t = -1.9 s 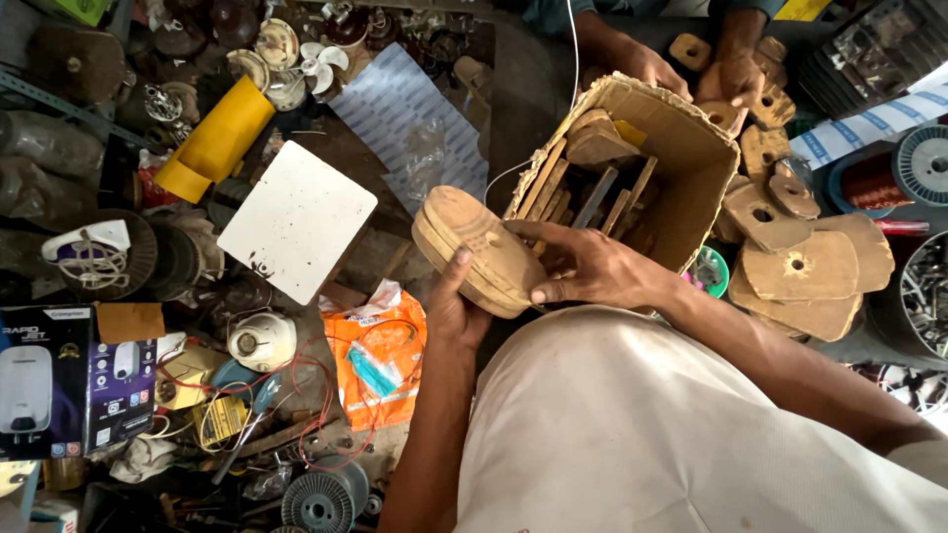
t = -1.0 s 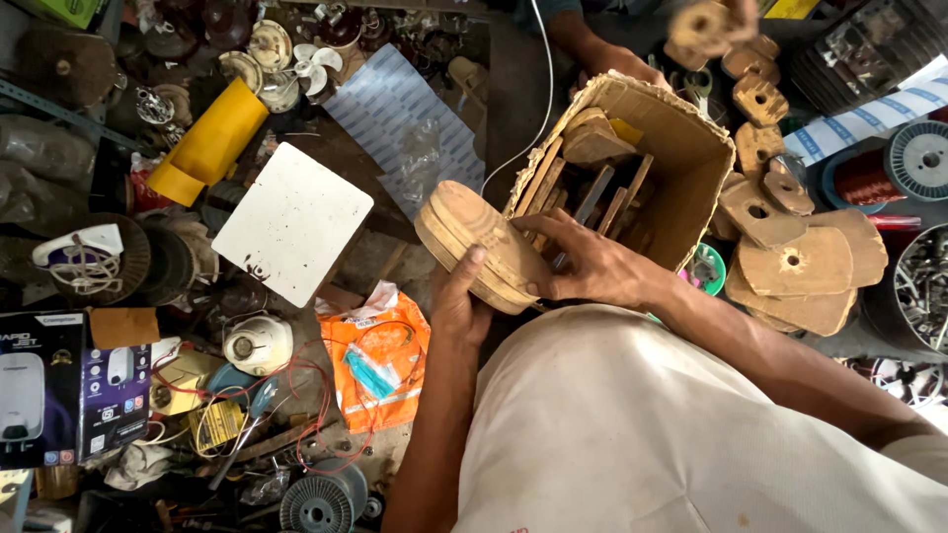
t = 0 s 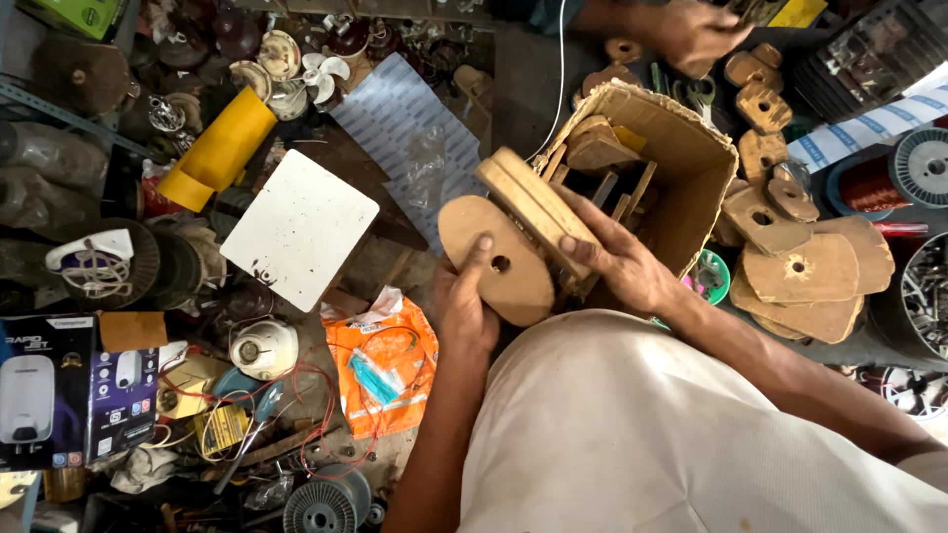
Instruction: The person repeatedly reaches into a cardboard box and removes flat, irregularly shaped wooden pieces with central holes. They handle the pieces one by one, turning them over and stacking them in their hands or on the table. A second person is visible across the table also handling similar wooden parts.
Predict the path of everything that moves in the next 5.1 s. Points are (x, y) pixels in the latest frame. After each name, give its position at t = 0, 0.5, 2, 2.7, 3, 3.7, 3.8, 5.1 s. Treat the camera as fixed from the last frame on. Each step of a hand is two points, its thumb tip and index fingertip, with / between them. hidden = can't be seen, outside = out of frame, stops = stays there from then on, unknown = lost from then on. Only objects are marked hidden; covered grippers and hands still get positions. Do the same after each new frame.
left hand: (481, 242)/(480, 223) (449, 238)/(477, 206) (446, 236)/(483, 199) (470, 235)/(478, 200) (448, 232)/(465, 202) (454, 233)/(485, 212) (460, 236)/(489, 214) (496, 242)/(507, 208)
right hand: (562, 239)/(552, 187) (538, 291)/(523, 210) (526, 300)/(521, 208) (546, 266)/(533, 197) (550, 257)/(525, 201) (634, 188)/(634, 141) (605, 219)/(617, 193) (541, 302)/(534, 179)

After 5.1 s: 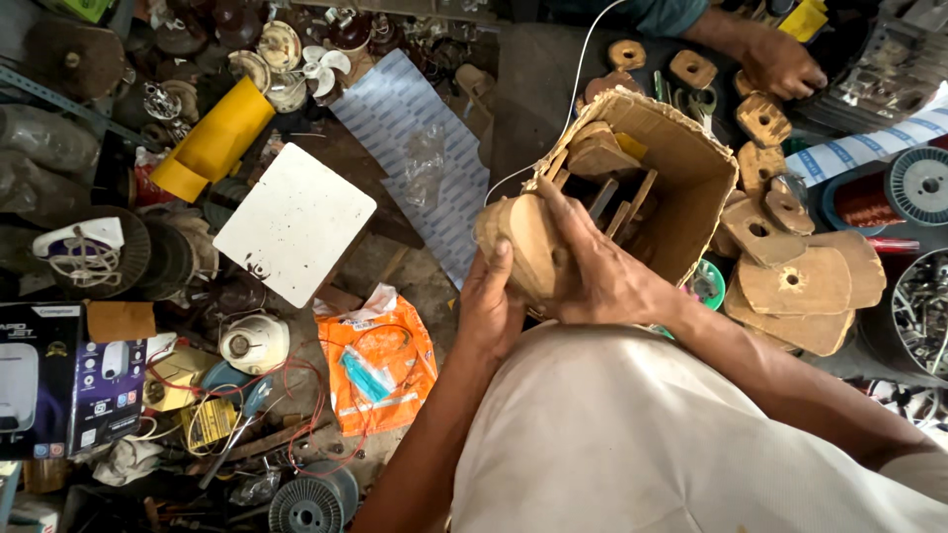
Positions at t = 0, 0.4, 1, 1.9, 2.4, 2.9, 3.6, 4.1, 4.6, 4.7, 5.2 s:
stack of oval wooden pieces: (529, 249) (537, 244) (553, 245) (543, 254) (530, 251) (523, 245) (515, 240) (520, 239) (538, 222) (548, 213) (571, 200)
left hand: (499, 242)/(511, 209) (532, 252)/(523, 203) (563, 260)/(517, 193) (550, 258)/(533, 210) (532, 247)/(520, 208) (523, 234)/(510, 204) (516, 232)/(506, 204) (527, 233)/(510, 199) (533, 226)/(520, 190) (533, 224)/(526, 194) (534, 213)/(548, 183)
right hand: (542, 304)/(540, 181) (539, 292)/(551, 183) (554, 283)/(560, 168) (552, 282)/(550, 170) (538, 256)/(540, 169) (553, 223)/(523, 188) (550, 304)/(539, 209) (548, 289)/(544, 209) (570, 264)/(567, 194) (594, 248)/(577, 188) (625, 231)/(632, 169)

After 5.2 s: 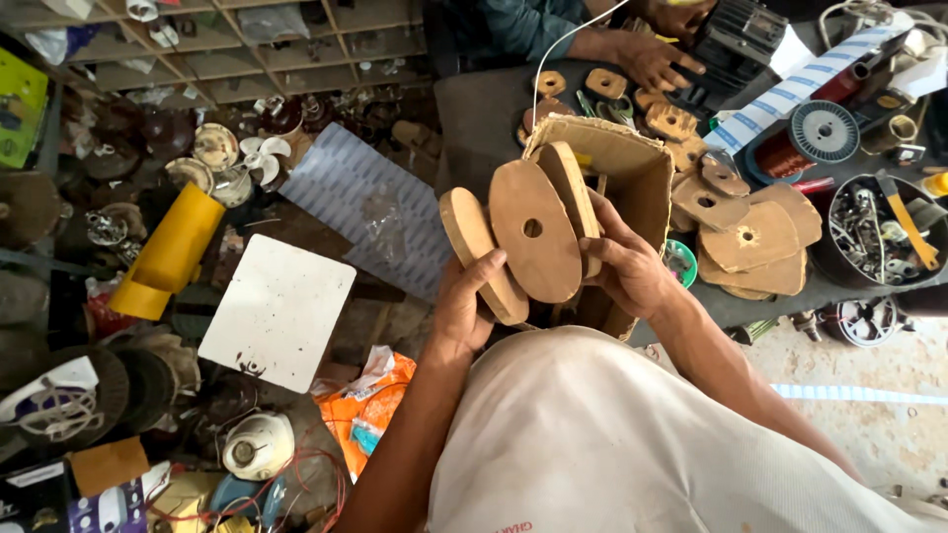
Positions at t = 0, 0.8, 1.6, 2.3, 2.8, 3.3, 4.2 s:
stack of oval wooden pieces: (526, 232) (569, 209) (545, 219) (541, 219) (539, 227) (535, 223) (535, 220)
left hand: (495, 256)/(501, 221) (537, 230)/(529, 186) (543, 249)/(554, 215) (553, 254)/(538, 188) (537, 232)/(537, 190) (529, 202)/(527, 184) (523, 180)/(524, 173)
right hand: (583, 250)/(574, 188) (625, 204)/(607, 190) (591, 216)/(597, 151) (541, 237)/(563, 154) (542, 248)/(557, 166) (543, 242)/(557, 180) (537, 237)/(554, 188)

